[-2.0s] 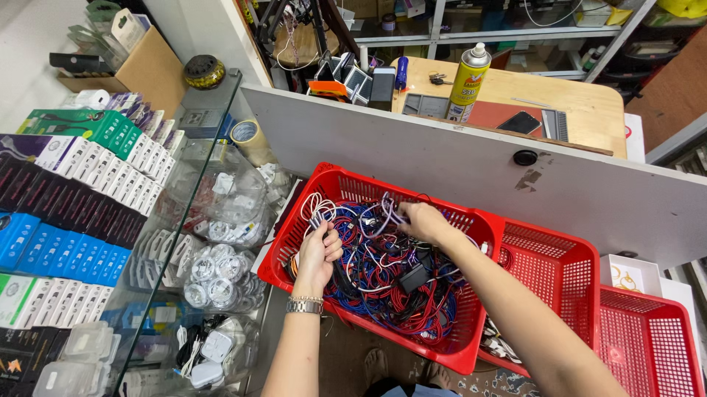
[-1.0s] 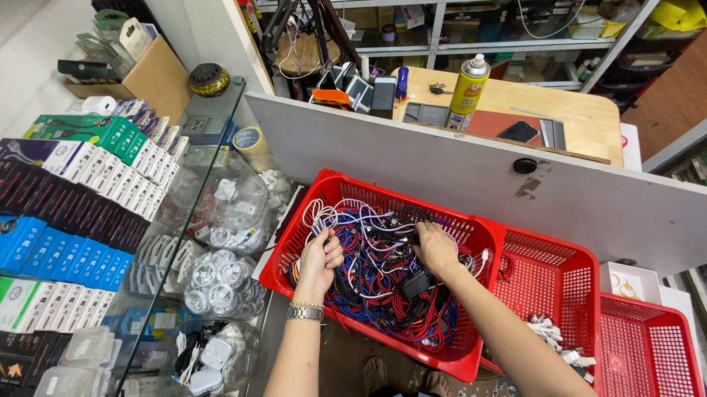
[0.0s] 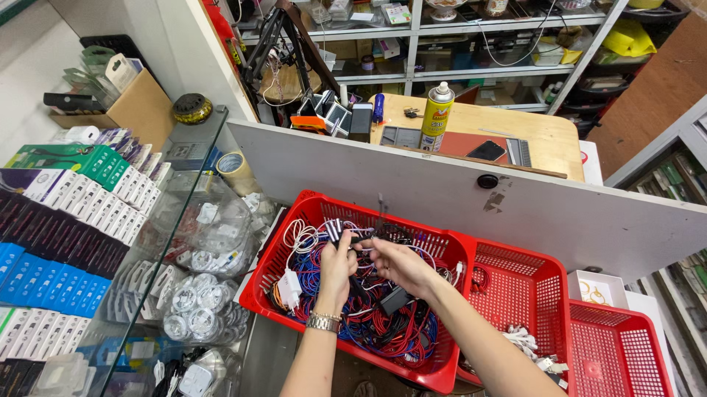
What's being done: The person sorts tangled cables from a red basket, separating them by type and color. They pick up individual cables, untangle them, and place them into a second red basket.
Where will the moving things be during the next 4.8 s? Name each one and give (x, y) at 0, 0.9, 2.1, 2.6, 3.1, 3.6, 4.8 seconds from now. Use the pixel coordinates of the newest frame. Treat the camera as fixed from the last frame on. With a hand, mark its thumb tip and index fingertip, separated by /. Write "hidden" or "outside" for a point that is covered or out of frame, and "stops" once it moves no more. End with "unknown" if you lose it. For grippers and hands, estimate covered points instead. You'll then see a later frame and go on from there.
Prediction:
bundle of short black cables: (340, 243) (363, 242) (287, 255) (293, 253) (287, 258) (285, 258) (295, 255)
lavender cable: (350, 234) (350, 234) (350, 234) (350, 234) (403, 242) (427, 265) (357, 239)
left hand: (347, 231)/(355, 240) (359, 237)/(381, 232) (289, 243)/(303, 247) (296, 240)/(308, 247) (291, 246)/(303, 251) (288, 246)/(301, 251) (295, 239)/(305, 241)
right hand: (377, 241)/(361, 245) (371, 248)/(375, 269) (385, 263)/(389, 247) (397, 223)/(403, 220) (367, 268)/(366, 243) (398, 234)/(402, 224) (376, 183)/(369, 190)

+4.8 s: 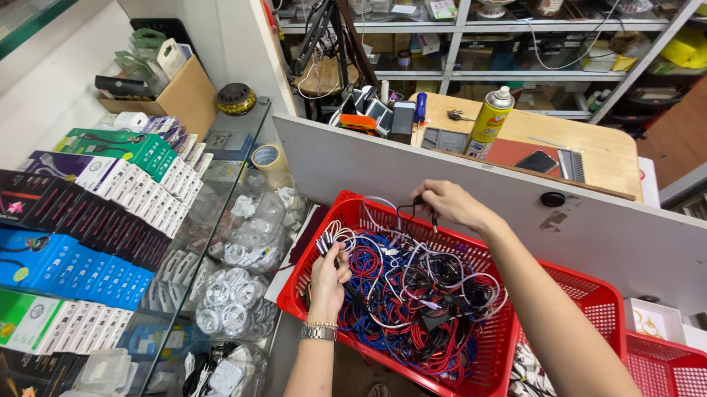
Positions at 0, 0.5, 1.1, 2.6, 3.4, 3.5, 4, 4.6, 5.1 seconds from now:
bundle of short black cables: (335, 260) (347, 243) (324, 251) (364, 262) (410, 261) (409, 260) (406, 259) (400, 254) (388, 257)
lavender cable: (425, 259) (409, 231) stops
short black cable: hidden hidden hidden hidden (458, 246) (453, 241) (434, 234) (406, 256) hidden
left hand: (335, 244)/(345, 247) (362, 235)/(363, 237) (330, 240)/(337, 247) (371, 254)/(381, 261) (419, 249)/(434, 256) (414, 242)/(432, 248) (428, 262)/(429, 254) (412, 252)/(423, 249) (394, 243)/(407, 256)
right hand: (426, 193)/(416, 198) (395, 210)/(386, 200) (432, 292)/(419, 271) (460, 249)/(459, 247) (450, 229)/(451, 227) (444, 240)/(445, 235) (442, 245)/(437, 241) (410, 266)/(405, 276) (412, 271)/(412, 267)

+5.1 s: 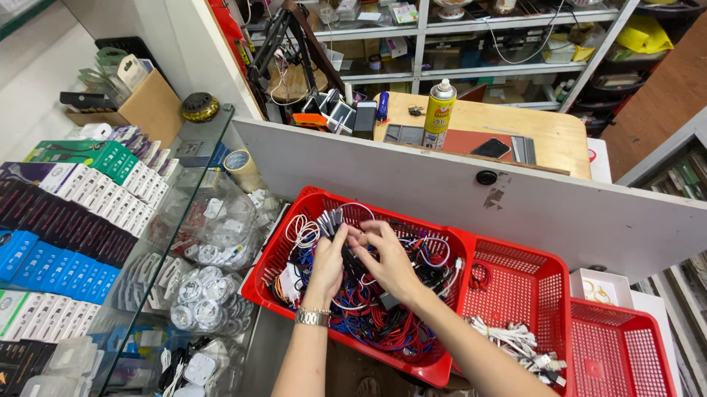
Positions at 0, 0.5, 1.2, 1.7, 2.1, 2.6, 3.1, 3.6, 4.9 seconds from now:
bundle of short black cables: (337, 237) (352, 262) (329, 249) (323, 250) (321, 252) (317, 257) (324, 261) (338, 248) (337, 239)
lavender cable: (356, 210) (356, 210) (356, 210) (392, 256) (365, 238) (371, 269) (382, 272) stops
short black cable: hidden hidden hidden hidden hidden hidden hidden (384, 186) (364, 232)
left hand: (344, 225)/(358, 236) (364, 259)/(365, 267) (337, 239)/(344, 249) (332, 239)/(339, 251) (327, 241)/(336, 250) (323, 245)/(331, 253) (332, 250)/(341, 257) (346, 235)/(357, 236) (352, 229)/(363, 226)
right hand: (357, 248)/(358, 244) (344, 237)/(340, 250) (376, 251)/(376, 243) (423, 235)/(424, 236) (368, 269)/(370, 247) (390, 266)/(392, 269) (381, 252)/(378, 244) (381, 177)/(379, 188) (370, 243)/(369, 250)

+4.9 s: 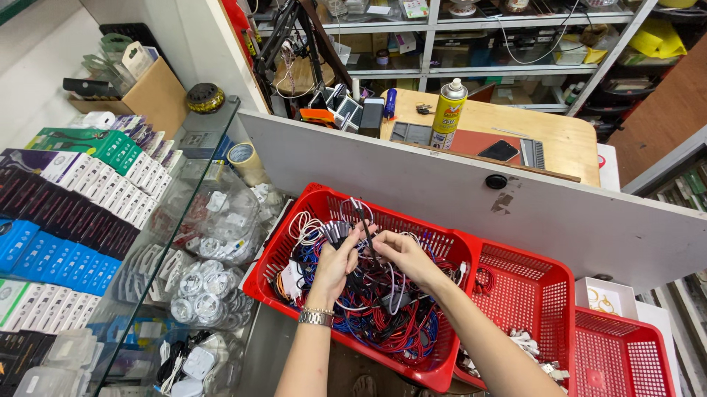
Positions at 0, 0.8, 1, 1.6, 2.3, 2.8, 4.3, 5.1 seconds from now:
bundle of short black cables: (339, 240) (301, 241) (301, 239) (323, 245) (301, 256) (288, 258) (310, 257) (350, 258)
lavender cable: (393, 287) (393, 287) (393, 287) (393, 287) (406, 295) (390, 274) (405, 293) (405, 293)
short black cable: (367, 234) (445, 170) (420, 192) (335, 257) hidden hidden hidden hidden
left hand: (355, 231)/(366, 228) (314, 228)/(328, 222) (312, 226)/(323, 224) (335, 234)/(341, 239) (290, 224)/(297, 244) (279, 228)/(283, 248) (306, 228)/(306, 249) (343, 224)/(360, 228)
right hand: (373, 245)/(371, 252) (444, 193)/(437, 185) (421, 206)/(413, 199) (341, 264)/(337, 266) (380, 261)/(377, 250) (390, 230)/(397, 231) (426, 265)/(425, 258) (382, 205)/(373, 214)

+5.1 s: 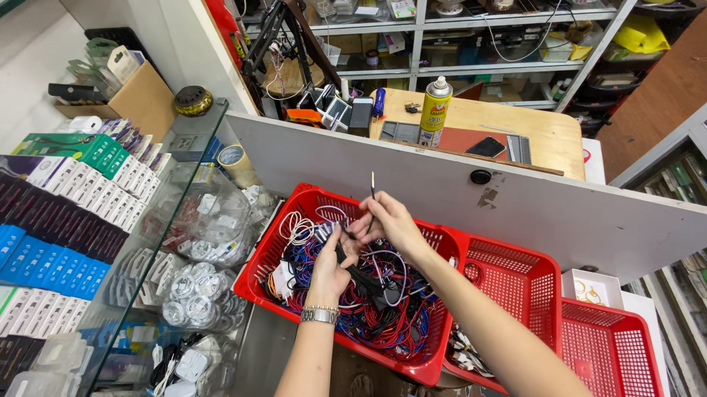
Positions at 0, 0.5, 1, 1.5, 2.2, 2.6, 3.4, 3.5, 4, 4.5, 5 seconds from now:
bundle of short black cables: (342, 254) (334, 248) (351, 244) (333, 235) (283, 244) (283, 245) (290, 252) (289, 251) (285, 251) (286, 248) (290, 244)
lavender cable: (389, 273) (389, 273) (389, 273) (389, 273) (364, 251) (353, 212) (333, 254) (333, 254) (348, 275) (351, 257) (352, 272)
short black cable: (372, 198) (355, 252) hidden hidden hidden hidden hidden hidden hidden hidden hidden
left hand: (335, 219)/(351, 224) (320, 221)/(340, 223) (342, 216)/(357, 225) (319, 207)/(329, 208) (268, 217)/(280, 220) (269, 218)/(280, 221) (280, 222)/(291, 225) (280, 221)/(290, 225) (276, 218)/(285, 223) (274, 214)/(283, 218) (279, 212)/(288, 217)
right hand: (373, 200)/(364, 209) (399, 248)/(387, 250) (361, 219)/(357, 212) (348, 246)/(334, 239) (378, 241)/(377, 238) (374, 203)/(379, 202) (341, 307)/(331, 291) (336, 315)/(324, 297) (367, 261)/(368, 244) (320, 311)/(317, 293) (371, 243)/(370, 234)

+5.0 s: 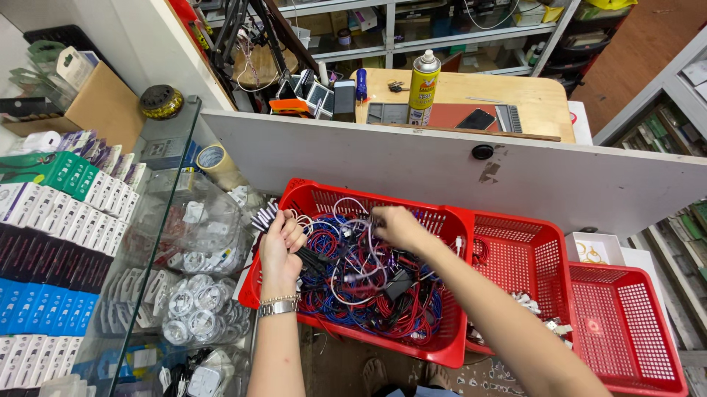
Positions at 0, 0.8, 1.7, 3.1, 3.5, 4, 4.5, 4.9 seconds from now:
bundle of short black cables: (294, 243) (310, 248) (403, 253) (522, 239) (526, 241) (514, 238) (459, 237) (428, 234)
yellow rubber band: hidden hidden hidden hidden hidden (539, 222) (485, 228) (451, 219)
left hand: (278, 210)/(289, 215) (297, 215)/(308, 220) (416, 237)/(422, 249) (529, 219)/(534, 229) (534, 224)/(540, 233) (531, 222)/(524, 231) (470, 213)/(470, 224) (447, 217)/(448, 224)
right hand: (377, 231)/(374, 222) (408, 268)/(409, 260) (405, 240)/(386, 233) (564, 251)/(566, 253) (568, 252)/(570, 252) (545, 224)/(547, 215) (495, 228)/(489, 216) (457, 216)/(451, 214)

